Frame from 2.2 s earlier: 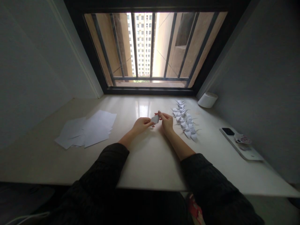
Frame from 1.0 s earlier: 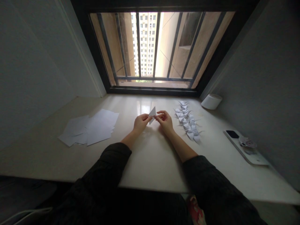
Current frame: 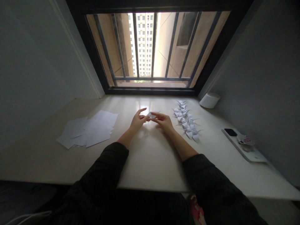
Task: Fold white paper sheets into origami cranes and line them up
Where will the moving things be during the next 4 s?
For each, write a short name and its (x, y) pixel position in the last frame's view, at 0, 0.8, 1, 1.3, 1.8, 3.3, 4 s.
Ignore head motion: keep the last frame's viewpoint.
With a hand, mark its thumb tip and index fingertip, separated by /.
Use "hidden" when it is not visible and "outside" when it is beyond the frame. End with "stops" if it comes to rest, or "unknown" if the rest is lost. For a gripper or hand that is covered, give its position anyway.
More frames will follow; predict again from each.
left hand: (151, 116)/(147, 109) (149, 116)/(147, 114) (148, 115)/(148, 114) (150, 115)/(149, 110) (152, 117)/(151, 113) stops

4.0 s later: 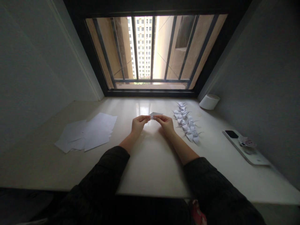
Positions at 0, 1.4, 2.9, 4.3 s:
partly folded white paper crane: (154, 115) (154, 115) (151, 117) (153, 123)

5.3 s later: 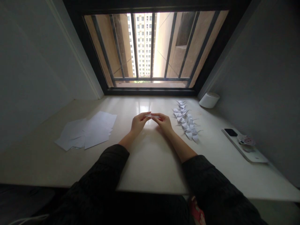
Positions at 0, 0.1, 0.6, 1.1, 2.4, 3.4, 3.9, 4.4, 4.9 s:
left hand: (151, 117)/(151, 112) (151, 117)/(151, 113) (151, 117)/(152, 116) (151, 116)/(150, 116) (149, 115)/(148, 114) (149, 115)/(148, 114) (149, 114)/(143, 116) (146, 112)/(142, 109) (150, 117)/(146, 113)

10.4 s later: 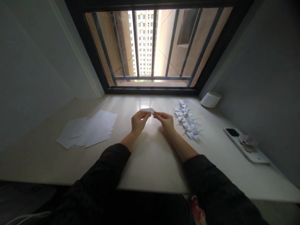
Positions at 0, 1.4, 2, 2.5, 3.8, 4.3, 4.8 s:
partly folded white paper crane: (150, 111) (148, 113) (152, 114) (154, 115) (154, 114) stops
left hand: (150, 114)/(149, 113) (146, 114)/(142, 108) (151, 116)/(151, 114) (151, 117)/(150, 115) (152, 117)/(152, 114) (151, 116)/(151, 113) (150, 115)/(150, 112)

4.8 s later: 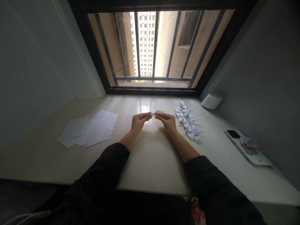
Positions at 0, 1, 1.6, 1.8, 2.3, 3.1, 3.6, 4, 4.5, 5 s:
left hand: (151, 115)/(151, 112) (152, 116)/(152, 112) (155, 117)/(153, 114) (153, 116)/(154, 116) (153, 115)/(155, 117) (153, 117)/(154, 118) (155, 118)/(156, 120) (156, 119)/(156, 120) (156, 118)/(156, 121) (157, 119)/(156, 123)
right hand: (156, 117)/(156, 114) (157, 115)/(158, 113) (158, 115)/(162, 116) (157, 115)/(161, 116) (159, 114)/(164, 115) (158, 115)/(163, 115) (156, 115)/(156, 118) stops

